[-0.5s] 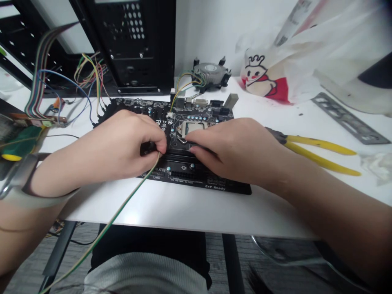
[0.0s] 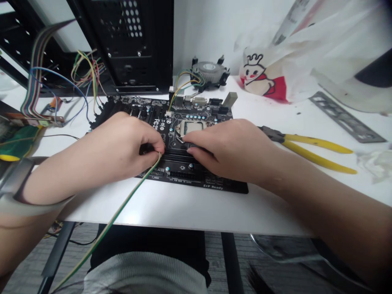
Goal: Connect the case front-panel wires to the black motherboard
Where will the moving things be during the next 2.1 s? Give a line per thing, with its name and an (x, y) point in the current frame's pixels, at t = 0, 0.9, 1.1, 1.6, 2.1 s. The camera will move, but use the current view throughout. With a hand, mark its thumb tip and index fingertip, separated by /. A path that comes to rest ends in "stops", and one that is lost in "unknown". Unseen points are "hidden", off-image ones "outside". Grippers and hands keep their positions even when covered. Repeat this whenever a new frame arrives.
green and yellow wire pair: (116, 216) (112, 226) (120, 231) (127, 230) (146, 235)
left hand: (158, 149)/(158, 161) (151, 151)/(163, 156) (155, 153)/(162, 160) (156, 152)/(155, 162) (147, 155)/(155, 166)

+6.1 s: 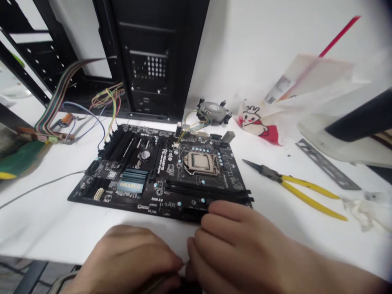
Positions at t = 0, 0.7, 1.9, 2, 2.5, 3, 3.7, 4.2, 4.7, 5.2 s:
green and yellow wire pair: hidden (131, 290) outside outside (173, 293) (141, 292) (149, 290) (144, 286) (150, 289) outside
left hand: (178, 278)/(173, 287) (160, 246)/(169, 267) (155, 255)/(163, 269) (155, 254)/(164, 269) (155, 252)/(162, 270) (159, 246)/(168, 266) (163, 248)/(163, 264) (154, 251)/(160, 265) (158, 251)/(160, 264) (162, 246)/(167, 232)
right hand: (186, 262)/(205, 273) (196, 262)/(207, 270) (206, 281)/(219, 277) (206, 275)/(219, 276) (244, 225)/(259, 250) (193, 228)/(207, 235) (190, 233)/(202, 239) (186, 240)/(202, 248) (185, 252)/(173, 220) (201, 262)/(184, 257)

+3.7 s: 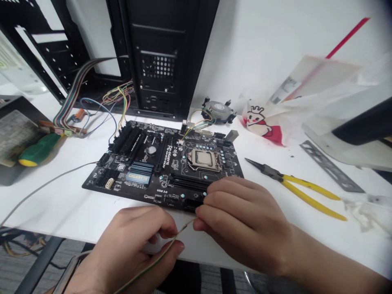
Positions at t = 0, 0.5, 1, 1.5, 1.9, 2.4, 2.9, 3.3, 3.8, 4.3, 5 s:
green and yellow wire pair: (156, 261) (151, 258) (157, 261) (165, 271) (164, 259) (171, 276) (142, 267) (118, 259) (125, 261) (123, 257) (123, 263)
left hand: (168, 229)/(168, 242) (160, 231)/(166, 243) (164, 231)/(165, 242) (167, 228)/(173, 215) (166, 226)/(162, 230) (171, 232)/(164, 252) (167, 236)/(171, 242) (158, 232)/(160, 237) (166, 233)/(163, 237) (159, 227)/(159, 235) (165, 227)/(165, 231)
right hand: (193, 215)/(204, 223) (189, 222)/(203, 232) (189, 231)/(178, 204) (203, 239)/(188, 230) (205, 248)/(183, 232) (188, 247)/(170, 230) (183, 234)/(169, 224) (190, 225)/(184, 233) (190, 222)/(183, 231) (191, 219)/(181, 219) (192, 223)/(190, 237)

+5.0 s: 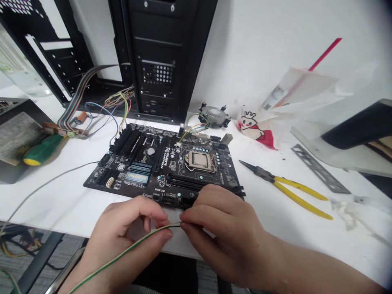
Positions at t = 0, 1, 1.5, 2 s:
green and yellow wire pair: (122, 254) (125, 258) (118, 254) (112, 248)
left hand: (162, 223)/(162, 226) (163, 225)/(166, 234) (158, 223)/(156, 237) (150, 218)/(149, 222)
right hand: (187, 217)/(184, 231) (187, 222)/(180, 234) (185, 222)/(182, 235) (182, 233)/(179, 229)

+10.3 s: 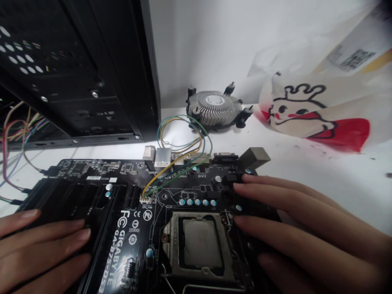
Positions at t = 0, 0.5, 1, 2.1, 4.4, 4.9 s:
black motherboard: (153, 245) (155, 242) (141, 261) hidden (126, 256) (125, 262)
right hand: (257, 241)/(232, 225) (257, 239)/(232, 222) (270, 218)/(262, 152) unknown

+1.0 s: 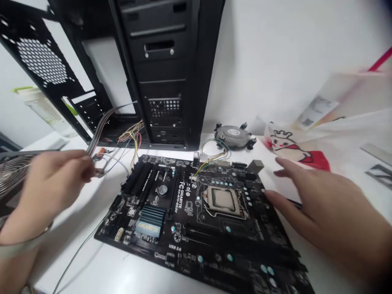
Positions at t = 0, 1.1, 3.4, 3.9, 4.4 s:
black motherboard: (187, 216) (193, 180) (182, 207) stops
green and yellow wire pair: (80, 249) (55, 286) (90, 248) stops
yellow-handled pliers: hidden hidden hidden (379, 242) (305, 207)
left hand: (88, 158)/(95, 170) (114, 159)/(101, 131) (132, 164)/(133, 154) (130, 169)/(129, 156) (136, 172)/(135, 153)
right hand: (264, 190)/(265, 163) (354, 203)/(339, 139) (249, 214)/(249, 174) (360, 241)/(346, 227) (292, 200)/(293, 198)

